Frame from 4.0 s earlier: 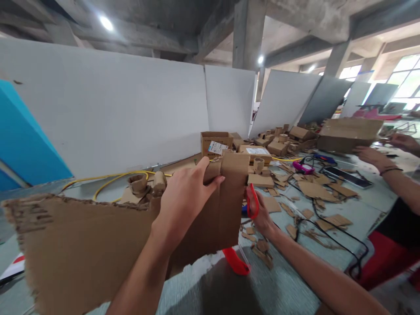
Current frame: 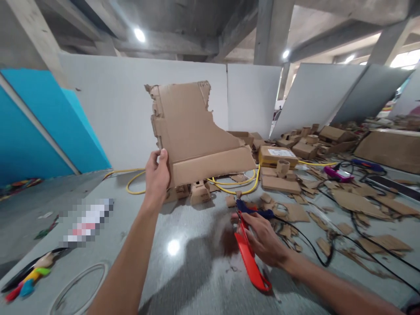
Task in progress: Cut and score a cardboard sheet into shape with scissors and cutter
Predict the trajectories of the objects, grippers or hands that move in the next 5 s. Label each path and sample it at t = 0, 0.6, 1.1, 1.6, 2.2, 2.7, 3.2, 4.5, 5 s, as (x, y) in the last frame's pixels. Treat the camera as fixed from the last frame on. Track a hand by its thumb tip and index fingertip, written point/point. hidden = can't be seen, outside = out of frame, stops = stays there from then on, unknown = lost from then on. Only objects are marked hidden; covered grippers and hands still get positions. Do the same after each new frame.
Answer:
large brown cardboard sheet: (194, 138) (234, 169) (234, 174) (224, 170) (222, 158) (202, 157) (240, 172) (219, 154) (206, 148)
red-handled scissors: (242, 224) (263, 216) (262, 216) (263, 216) (259, 222) (252, 218) (262, 230) hidden hidden
left hand: (166, 150)/(170, 156) (222, 184)/(217, 181) (229, 182)/(221, 182) (238, 195)/(237, 190) (229, 181)/(224, 176) (232, 180)/(228, 192) (247, 205)/(242, 205) (222, 194)/(217, 194) (206, 175)/(204, 172)
right hand: (240, 227)/(232, 224) (251, 209)/(251, 206) (253, 207)/(251, 211) (256, 206)/(248, 208) (252, 211)/(243, 213) (248, 209)/(247, 222) (247, 215)/(252, 231) unknown

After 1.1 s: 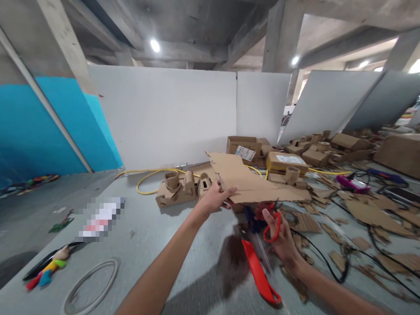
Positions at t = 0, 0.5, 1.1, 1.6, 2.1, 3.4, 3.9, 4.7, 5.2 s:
large brown cardboard sheet: (244, 179) (236, 175) (234, 164) (215, 162) (252, 178) (231, 160) (219, 153) (228, 176) (233, 165)
red-handled scissors: (273, 224) (275, 224) (271, 230) (264, 225) (273, 239) hidden hidden (277, 218) (267, 223)
left hand: (240, 187)/(231, 187) (250, 201)/(248, 196) (241, 186)/(235, 181) (244, 186)/(240, 197) (259, 211)/(254, 211) (234, 199)/(228, 198) (218, 179)/(215, 177) (229, 176)/(234, 180) (227, 179)/(224, 178)
right hand: (264, 214)/(261, 218) (268, 213)/(258, 214) (264, 217)/(253, 219) (259, 215)/(257, 229) (258, 222)/(263, 238) unknown

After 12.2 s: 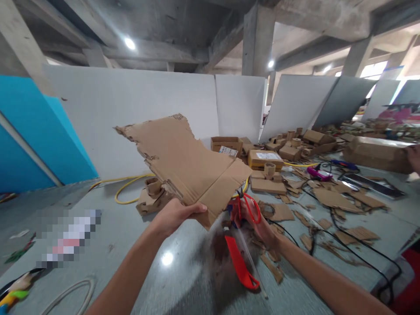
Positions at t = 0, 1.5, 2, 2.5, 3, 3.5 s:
large brown cardboard sheet: (186, 166) (197, 158) (209, 173) (207, 170) stops
red-handled scissors: (245, 207) (244, 216) (244, 215) (240, 217) (243, 218) (241, 220)
left hand: (209, 207)/(208, 202) (191, 195)/(187, 192) (207, 193)/(203, 191) (204, 194)/(200, 191) stops
right hand: (250, 201)/(231, 210) (240, 208)/(235, 223) (243, 205)/(235, 223) (240, 211)/(231, 225) (242, 206)/(233, 225) (240, 209)/(231, 227)

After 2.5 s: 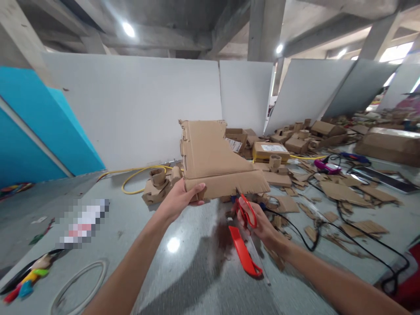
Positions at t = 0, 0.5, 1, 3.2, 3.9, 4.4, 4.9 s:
large brown cardboard sheet: (211, 161) (215, 159) (212, 159) (208, 157) (196, 152) (186, 147) (190, 153)
red-handled scissors: (245, 208) (248, 209) (245, 211) (242, 212) (239, 211) (235, 216) (243, 213)
left hand: (208, 184)/(204, 182) (210, 186)/(207, 182) (208, 185)/(205, 180) (221, 192)/(219, 189) unknown
right hand: (245, 202)/(236, 216) (247, 197)/(237, 215) (245, 200)/(235, 217) (242, 201)/(237, 214) (246, 200)/(224, 219) (236, 209)/(223, 220) unknown

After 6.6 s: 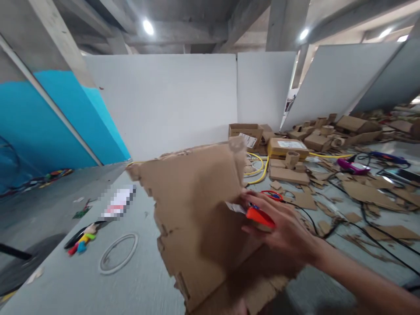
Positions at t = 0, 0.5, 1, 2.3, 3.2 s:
large brown cardboard sheet: hidden hidden (200, 252) (179, 254) (179, 254)
red utility knife: (255, 214) (218, 219) (251, 207) (242, 218) (239, 217)
right hand: (249, 228)/(243, 199) (217, 234)/(210, 213) (244, 215)/(247, 213) (240, 220)/(241, 220) (240, 219)/(243, 219)

